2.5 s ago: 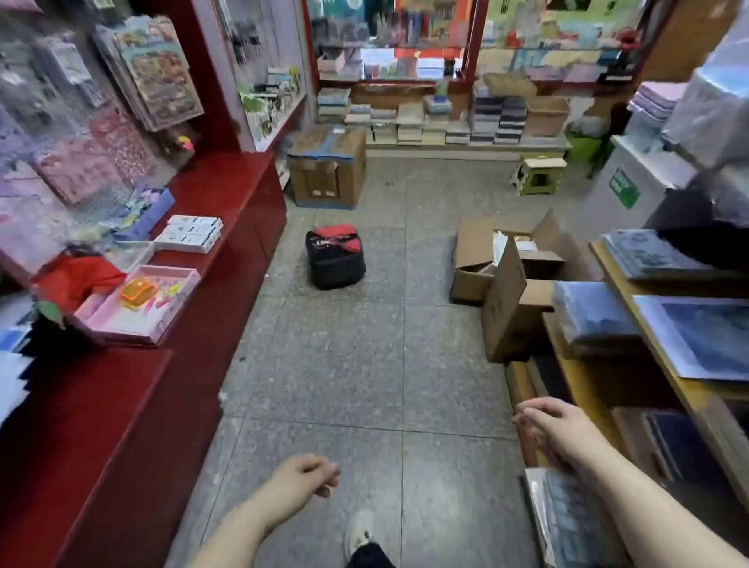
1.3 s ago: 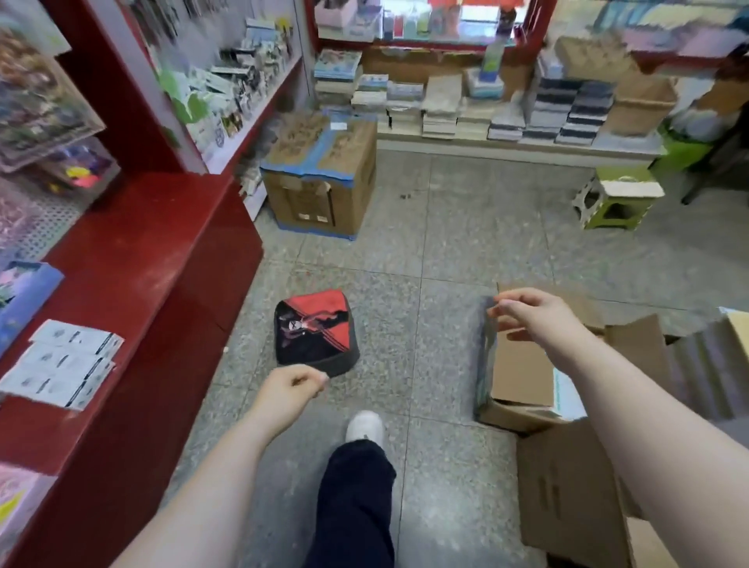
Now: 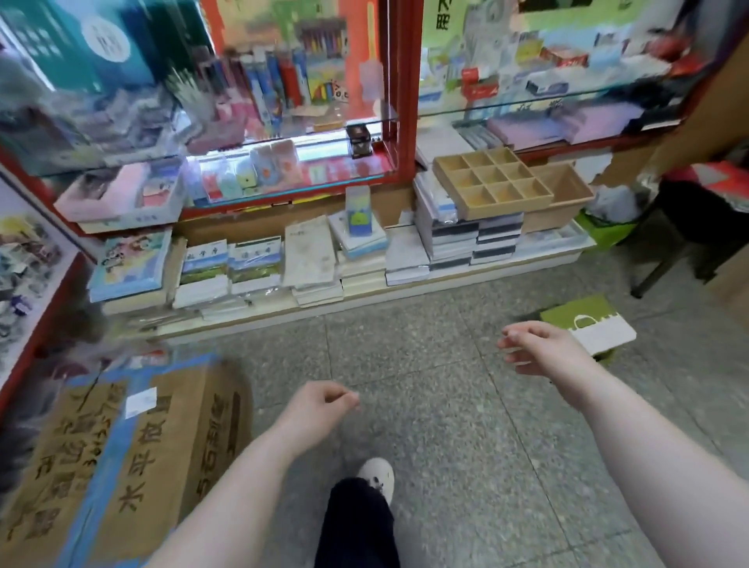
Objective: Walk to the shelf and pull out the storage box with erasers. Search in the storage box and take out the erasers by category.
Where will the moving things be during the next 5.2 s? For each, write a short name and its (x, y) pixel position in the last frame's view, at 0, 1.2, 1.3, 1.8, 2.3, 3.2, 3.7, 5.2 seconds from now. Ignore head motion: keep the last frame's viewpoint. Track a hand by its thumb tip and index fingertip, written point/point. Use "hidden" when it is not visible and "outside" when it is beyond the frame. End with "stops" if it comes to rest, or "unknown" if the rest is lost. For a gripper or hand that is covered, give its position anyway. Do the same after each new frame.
left hand: (359, 389)/(361, 410) (540, 133)/(537, 143) (544, 128)/(540, 138) (533, 119)/(532, 128) (569, 146)/(567, 153) (547, 202)/(537, 210) (546, 201)/(539, 204) (549, 208)/(542, 215)
right hand: (509, 330)/(497, 330) (607, 116)/(603, 113) (606, 113)/(604, 107) (589, 98)/(584, 99) (580, 125)/(575, 129) (541, 199)/(542, 205) (559, 204)/(554, 206) (530, 213)/(520, 202)

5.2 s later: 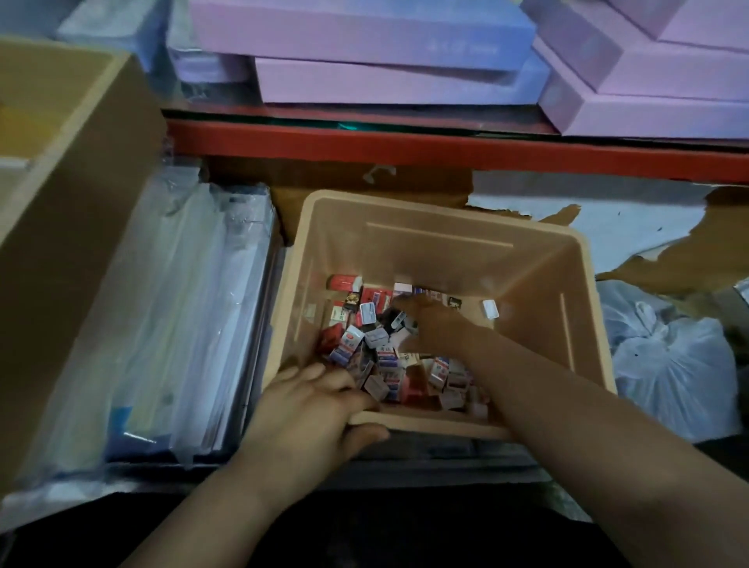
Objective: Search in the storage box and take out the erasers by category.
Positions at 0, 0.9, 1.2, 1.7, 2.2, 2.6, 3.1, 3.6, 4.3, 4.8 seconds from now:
beige plastic storage box: (442, 316) (434, 313) (432, 312) (434, 316) (433, 316) (425, 303) (426, 297) (421, 298) (428, 303) (426, 305)
left hand: (394, 427)/(377, 426) (392, 420)/(372, 413) (392, 421)/(377, 413) (392, 431)/(373, 419) (387, 425)/(354, 423) (387, 408)/(345, 413) (385, 405)/(352, 411) (388, 407)/(359, 405) (388, 414)/(355, 419) (391, 419)/(358, 420)
right hand: (397, 344)/(389, 294) (462, 312)/(453, 301) (428, 325)/(429, 317) (416, 376)/(411, 365) (471, 312)/(460, 301) (452, 305)/(447, 292) (354, 314)/(350, 293) (449, 298)/(442, 292) (365, 337)/(360, 330) (414, 321)/(411, 309)

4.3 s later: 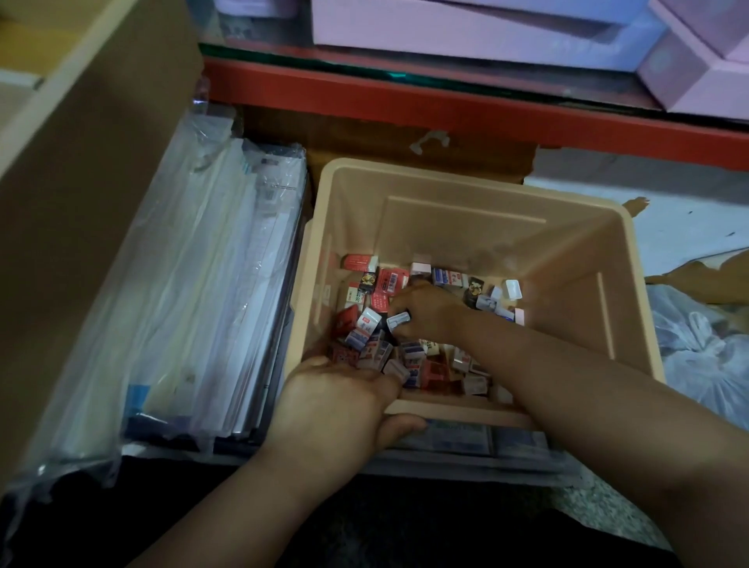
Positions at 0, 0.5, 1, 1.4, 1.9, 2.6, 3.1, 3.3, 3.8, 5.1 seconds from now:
beige plastic storage box: (473, 297) (471, 299) (479, 304) (476, 305) (478, 305) (483, 312) (483, 309) (482, 309) (482, 313) (475, 308)
left hand: (422, 416)/(381, 414) (425, 423)/(385, 416) (423, 435)/(382, 428) (422, 428)/(381, 419) (422, 426)/(383, 417) (423, 445)/(387, 435) (422, 439)/(384, 430) (424, 440)/(387, 428) (424, 444)/(388, 431) (424, 431)/(381, 426)
right hand: (390, 324)/(385, 315) (446, 312)/(442, 299) (394, 382)/(390, 356) (400, 355)/(403, 351) (453, 316)/(450, 309) (372, 328)/(359, 314) (377, 325)/(358, 286) (378, 320)/(356, 288) (424, 289)/(402, 262) (435, 282)/(433, 267)

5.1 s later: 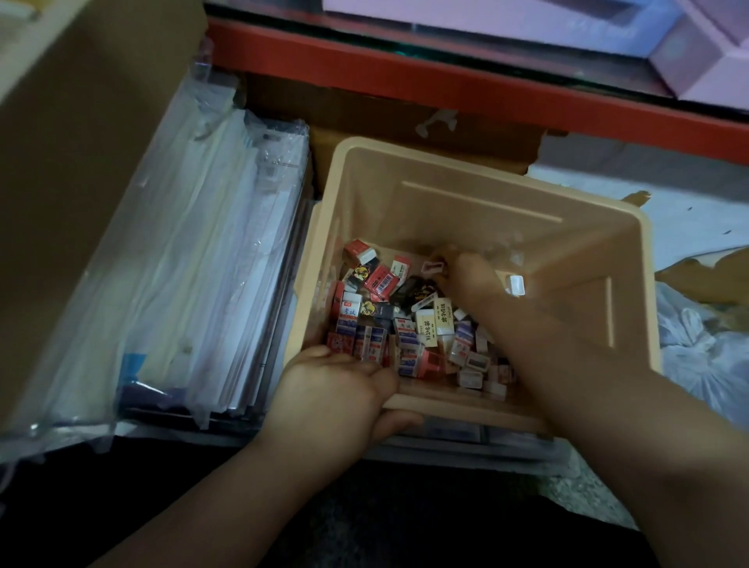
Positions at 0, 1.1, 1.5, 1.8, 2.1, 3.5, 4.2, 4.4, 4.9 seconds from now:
beige plastic storage box: (475, 293) (483, 294) (460, 293) (463, 293) (461, 295) (457, 292) (464, 295) stops
coral red pencil sharpener: (429, 364) (429, 364) (429, 364) (429, 364) (432, 370) (525, 324) stops
left hand: (420, 413)/(377, 408) (463, 364)/(399, 375) (459, 349)/(454, 337) (437, 358)/(433, 349) (438, 355)/(439, 342) (447, 343)/(468, 340) (426, 316)/(431, 295) (451, 346)/(460, 327) (442, 313)/(451, 297)
right hand: (434, 270)/(432, 255) (616, 327)/(654, 273) (600, 337)/(641, 270) (598, 330)/(636, 270) (599, 330)/(643, 269) (592, 326)/(633, 257) (594, 320)/(630, 254) stops

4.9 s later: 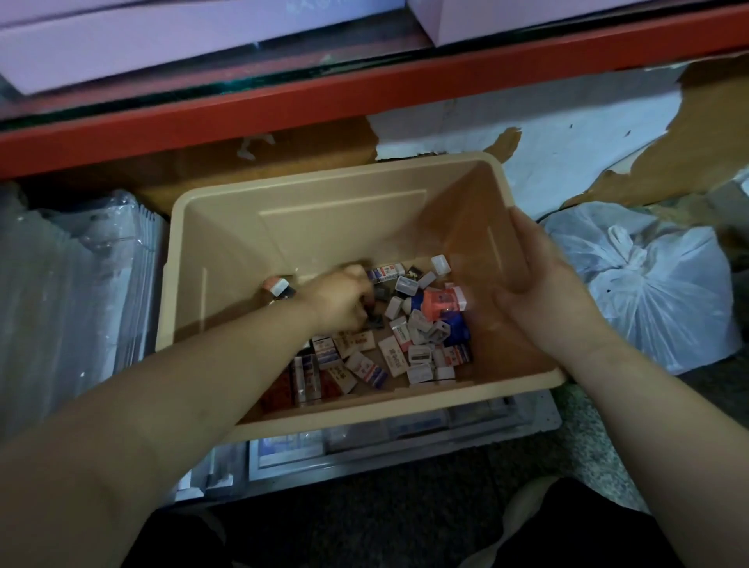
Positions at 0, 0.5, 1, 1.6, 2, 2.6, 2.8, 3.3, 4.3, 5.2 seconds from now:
blue pencil sharpener with white cap: (428, 312) (428, 312) (428, 312) (428, 312) (428, 312) (428, 312) (428, 312) (428, 312) (428, 312) (431, 293)
eraser in blue and white sleeve: (385, 273) (385, 273) (386, 272) (328, 286) (277, 299) stops
left hand: (364, 313)/(372, 292) (369, 304)/(373, 264) (379, 285)/(383, 263) (354, 286)/(361, 268) (404, 278)/(403, 276) (425, 298)/(411, 284) (405, 291)/(398, 280) (402, 298)/(393, 273) (373, 309)/(396, 285) (420, 299)/(425, 280)

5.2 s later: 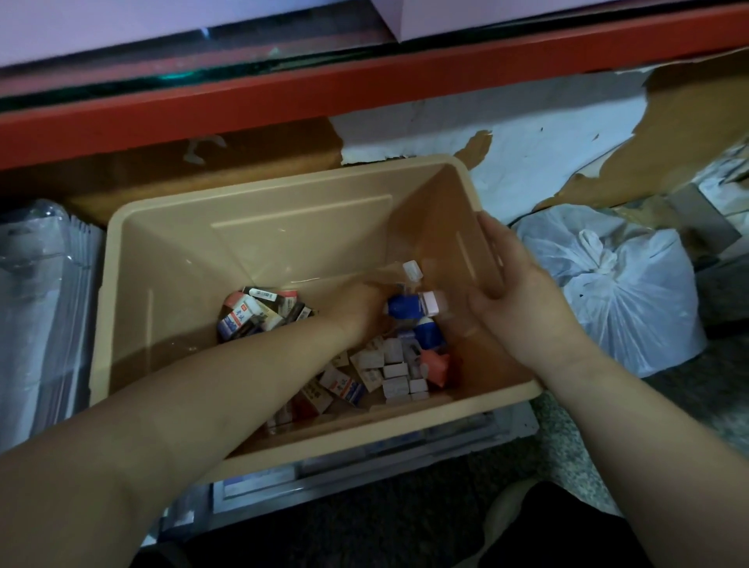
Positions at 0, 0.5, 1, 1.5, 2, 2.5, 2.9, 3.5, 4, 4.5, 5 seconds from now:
beige plastic storage box: (307, 314) (305, 315) (304, 315) (306, 315) (305, 315) (306, 316) (305, 315) (308, 317) (315, 314) (322, 314) (305, 313)
coral red pencil sharpener: (434, 367) (434, 367) (428, 339) (387, 283) (393, 286) stops
blue pencil sharpener with white cap: (405, 306) (388, 297) (364, 285) stops
cream rectangular eraser: (367, 370) (367, 370) (367, 370) (367, 370) (367, 370) (367, 370) (367, 370) (367, 370) (377, 322) hidden hidden
left hand: (395, 308)/(399, 288) (416, 316)/(415, 286) (429, 342)/(434, 334) (385, 297)/(388, 259) (399, 300)/(395, 277) (352, 377)/(368, 355) (375, 364)/(399, 327) (381, 357)/(396, 325) (373, 326)/(381, 303) (307, 348)/(312, 327) (446, 355)/(427, 337)

